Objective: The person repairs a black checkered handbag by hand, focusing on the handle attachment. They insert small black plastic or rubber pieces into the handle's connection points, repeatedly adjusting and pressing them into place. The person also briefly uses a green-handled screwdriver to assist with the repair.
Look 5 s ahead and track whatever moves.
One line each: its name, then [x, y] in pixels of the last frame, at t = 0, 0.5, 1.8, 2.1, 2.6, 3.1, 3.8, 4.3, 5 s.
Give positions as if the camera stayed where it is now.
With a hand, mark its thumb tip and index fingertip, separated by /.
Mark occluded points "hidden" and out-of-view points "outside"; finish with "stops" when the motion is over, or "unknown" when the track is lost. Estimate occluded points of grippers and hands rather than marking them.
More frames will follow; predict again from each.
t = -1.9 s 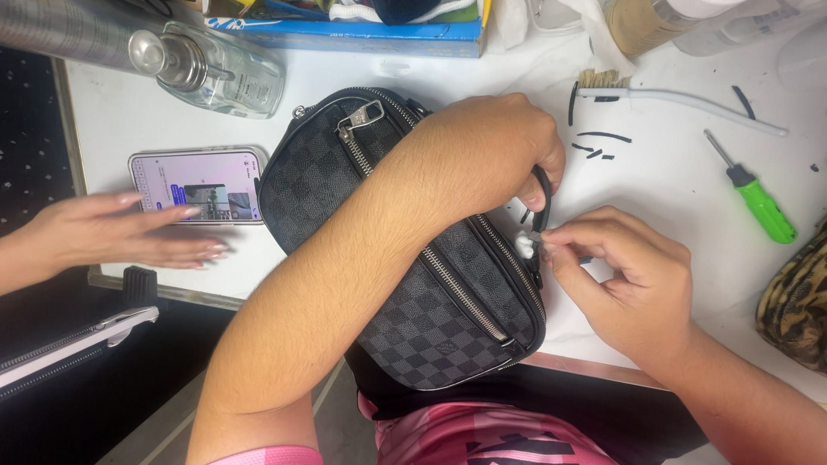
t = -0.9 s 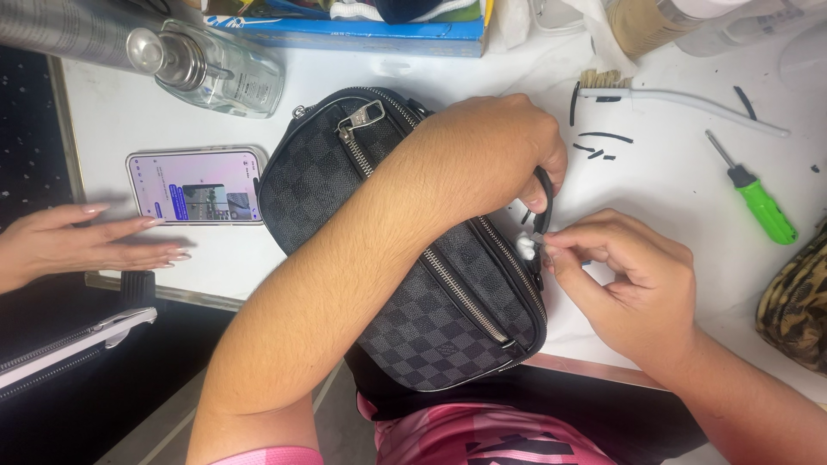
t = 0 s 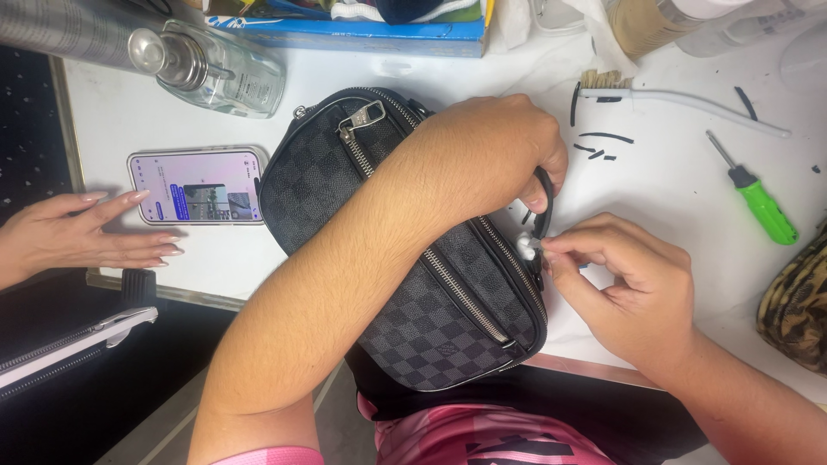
small metal razor blade: [538, 243] [537, 242] [547, 256] [553, 246] [547, 251] [558, 248] [550, 269] [541, 267] [542, 264]
left hand: [540, 204]/[555, 182] [540, 205]/[553, 183] [542, 203]/[558, 182] [542, 203]/[557, 185] [543, 203]/[558, 183] [544, 206]/[557, 181] [518, 254]/[551, 188] [519, 251]/[554, 187] [521, 248]/[555, 185]
right hand: [556, 256]/[550, 239] [555, 256]/[550, 239] [558, 255]/[569, 253] [561, 247]/[573, 246] [560, 245]/[570, 241] [566, 243]/[575, 237] [561, 274]/[568, 262] [552, 273]/[563, 267] [548, 261]/[563, 256]

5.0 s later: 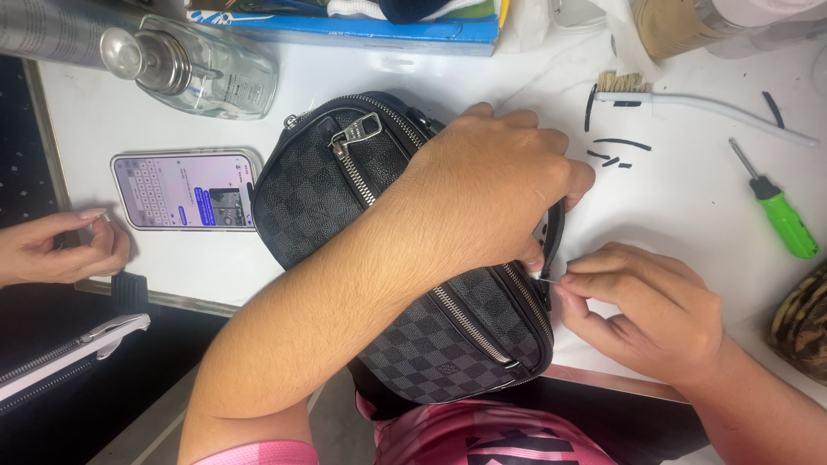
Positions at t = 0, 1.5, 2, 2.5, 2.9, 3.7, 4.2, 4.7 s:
black checkered handbag: [404, 247] [432, 278] [433, 263] [430, 242] [426, 238] [430, 226] [431, 238] [428, 234]
small metal razor blade: [550, 282] [640, 190] stops
small dark sandpaper piece: hidden [604, 280] [634, 234] [617, 258] [613, 256] stops
left hand: [528, 263]/[566, 199] [554, 331]/[503, 234] [512, 342]/[515, 271] [533, 250]/[524, 168] [539, 234]/[521, 158] [557, 295]/[545, 287] [557, 310]/[545, 287] [550, 263]/[550, 218]
right hand: [556, 278]/[574, 275] [603, 305]/[607, 278] [644, 236]/[644, 223] [613, 265]/[621, 246] [603, 266]/[605, 264] [603, 264]/[611, 261] [603, 269]/[604, 263] [605, 267]/[604, 263]

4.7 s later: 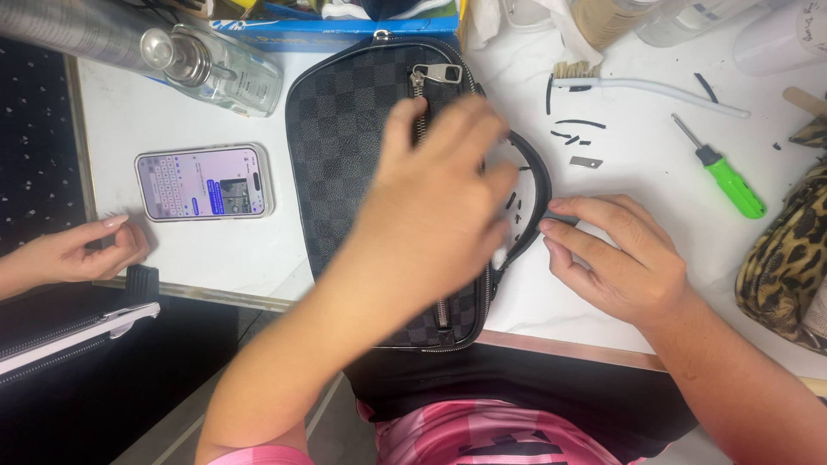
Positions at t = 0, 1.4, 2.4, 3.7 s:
black checkered handbag: [392, 196] [388, 193] [389, 193] [387, 214]
left hand: [501, 218]/[498, 178] [477, 160]/[476, 127] [477, 163]/[478, 130] [466, 200]/[472, 199]
right hand: [556, 227]/[550, 219] [526, 244]/[531, 242] [527, 247]/[530, 249] [566, 223]/[567, 200]

